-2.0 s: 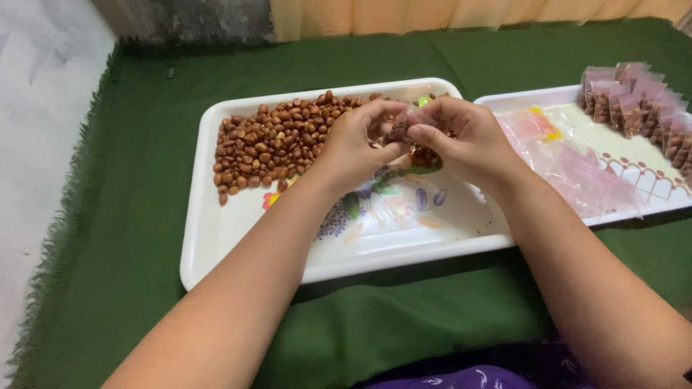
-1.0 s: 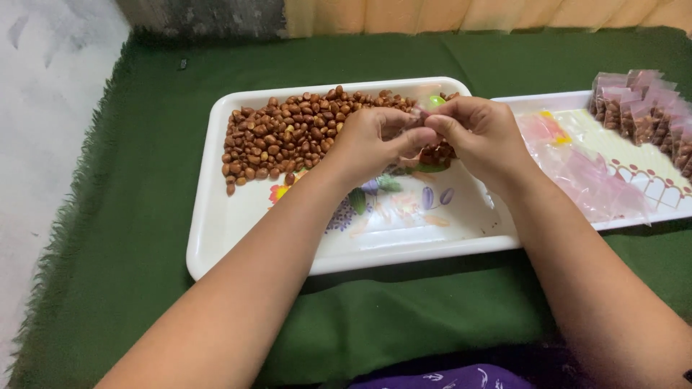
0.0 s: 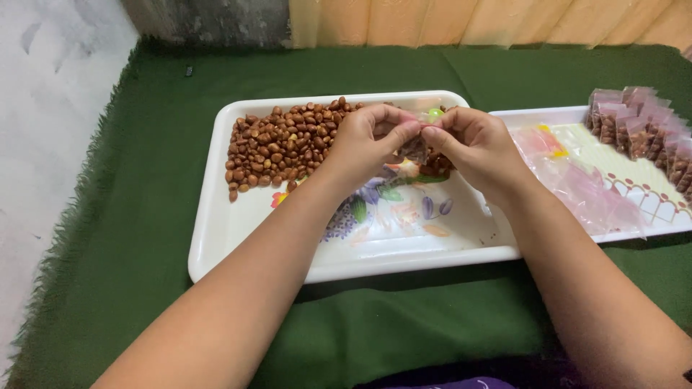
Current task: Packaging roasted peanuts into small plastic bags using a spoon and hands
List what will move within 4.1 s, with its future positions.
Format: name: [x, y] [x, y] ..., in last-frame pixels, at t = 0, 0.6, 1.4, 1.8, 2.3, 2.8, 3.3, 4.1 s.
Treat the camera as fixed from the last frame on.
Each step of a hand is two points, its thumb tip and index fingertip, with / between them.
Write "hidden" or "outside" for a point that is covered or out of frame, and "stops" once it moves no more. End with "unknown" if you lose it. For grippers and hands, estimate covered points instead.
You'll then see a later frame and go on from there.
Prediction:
left hand: [417, 122]/[416, 120] [425, 125]/[422, 136] [426, 122]/[425, 137] [413, 124]/[410, 136] [416, 122]/[410, 133] [416, 125]/[416, 141] [411, 116]/[408, 119] [411, 130]/[409, 130]

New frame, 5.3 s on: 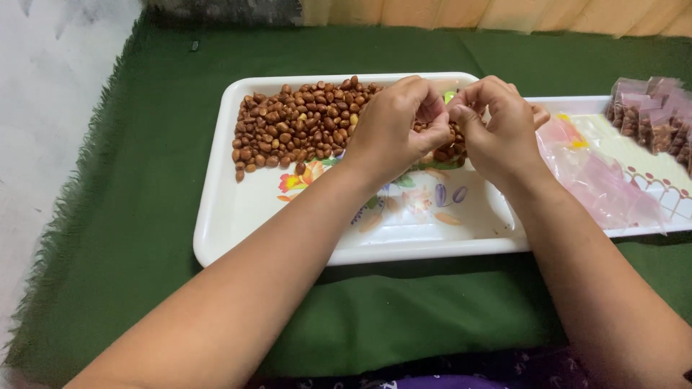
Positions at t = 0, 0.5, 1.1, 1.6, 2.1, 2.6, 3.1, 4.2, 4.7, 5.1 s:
small zip bag filled with peanuts: [446, 125] [430, 119] [431, 115] [433, 125] [439, 123] [445, 130] [450, 130] [440, 121] [435, 125] [435, 126]
left hand: [446, 119]/[435, 121] [423, 95]/[422, 93] [452, 118]/[437, 82] [436, 111]/[433, 111] [428, 112]/[426, 111] [436, 123]/[427, 125] [439, 128]/[430, 128] [442, 133]/[444, 107] [447, 140]/[456, 104] [445, 130]/[452, 131]
right hand: [454, 106]/[454, 110] [458, 98]/[450, 108] [458, 95]/[457, 122] [446, 112]/[447, 111] [454, 110]/[458, 107] [444, 119]/[445, 119] [453, 118]/[457, 120] [456, 109]/[454, 113] [445, 116]/[450, 118] [446, 114]/[451, 122]

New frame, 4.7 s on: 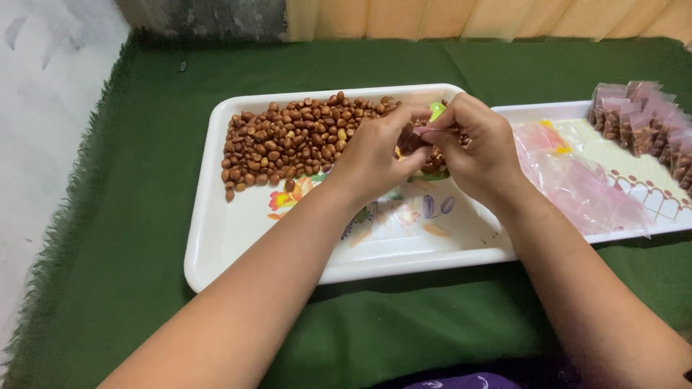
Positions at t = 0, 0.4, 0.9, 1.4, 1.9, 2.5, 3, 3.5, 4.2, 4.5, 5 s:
small zip bag filled with peanuts: [415, 138] [415, 139] [426, 119] [423, 134] [441, 133] [430, 136] [427, 139] stops
left hand: [428, 152]/[434, 117] [426, 142]/[432, 143] [429, 128]/[424, 124] [420, 95]/[423, 139] [457, 87]/[452, 120] [422, 82]/[419, 136] [415, 90]/[423, 132] stops
right hand: [425, 129]/[429, 131] [425, 128]/[430, 135] [433, 110]/[439, 112] [439, 108]/[444, 149] [462, 95]/[461, 141] [442, 111]/[437, 154] [433, 117]/[427, 158] [431, 120]/[439, 160] [431, 124]/[430, 158] stops

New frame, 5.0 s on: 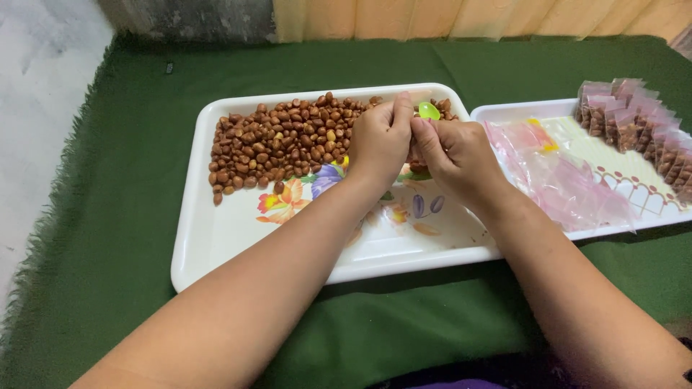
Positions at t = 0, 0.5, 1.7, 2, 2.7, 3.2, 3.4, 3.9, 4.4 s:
right hand: [418, 121]/[420, 160] [417, 122]/[422, 161] [436, 113]/[429, 158] [443, 109]/[434, 159] stops

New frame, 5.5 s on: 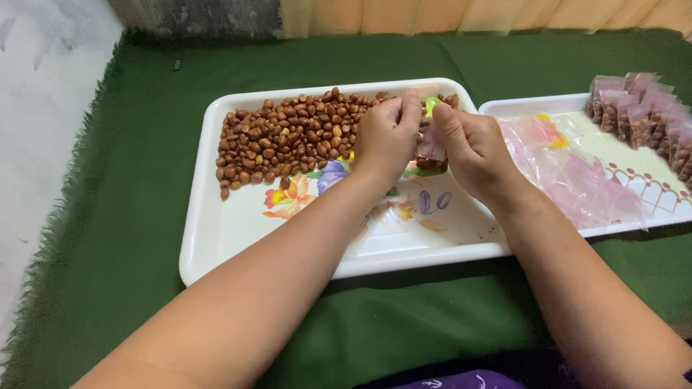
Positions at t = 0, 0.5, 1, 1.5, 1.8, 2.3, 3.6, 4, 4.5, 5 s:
small zip bag filled with peanuts: [428, 138] [421, 137] [420, 119] [428, 111] [425, 113] [426, 118] [432, 126] stops
left hand: [410, 93]/[416, 136] [409, 92]/[418, 134] [396, 76]/[408, 123] [438, 106]/[432, 120] [435, 104]/[432, 98] [431, 110]/[433, 105] [436, 108]/[429, 111] [435, 107]/[427, 112] [435, 109]/[427, 112] [428, 104]/[423, 108]
right hand: [448, 108]/[434, 147] [427, 118]/[424, 149] [429, 116]/[429, 132] [458, 93]/[451, 106] [453, 97]/[447, 108] [453, 98]/[447, 111] [447, 108]/[448, 111] stops

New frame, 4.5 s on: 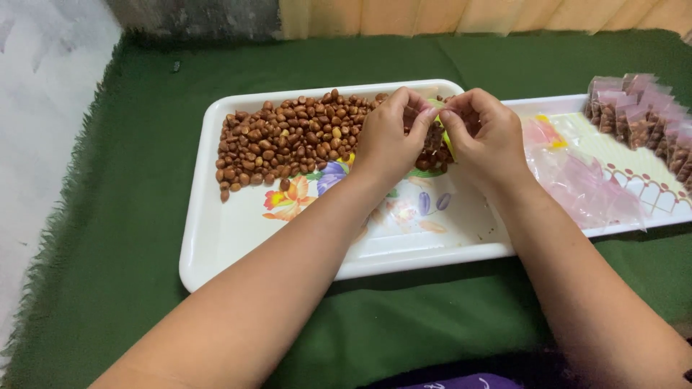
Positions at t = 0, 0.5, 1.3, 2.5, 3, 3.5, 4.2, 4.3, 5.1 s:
small zip bag filled with peanuts: [432, 129] [430, 125] [464, 115] [489, 106] [640, 139] stops
small empty clear zip bag: hidden hidden hidden hidden hidden hidden [446, 123] [434, 128] [419, 124]
left hand: [434, 110]/[426, 113] [428, 105]/[422, 109] [466, 103]/[462, 105] [489, 93]/[487, 96] [459, 77]/[470, 88] [462, 103]/[466, 113] [448, 149]/[447, 113] [438, 149]/[448, 115] [435, 141]/[420, 117]
right hand: [445, 110]/[445, 112] [447, 110]/[450, 112] [487, 112]/[484, 106] [471, 132]/[481, 119] [493, 139]/[500, 159] [578, 136]/[588, 135] [447, 118]/[457, 129] [437, 119]/[447, 130] [435, 116]/[449, 117]

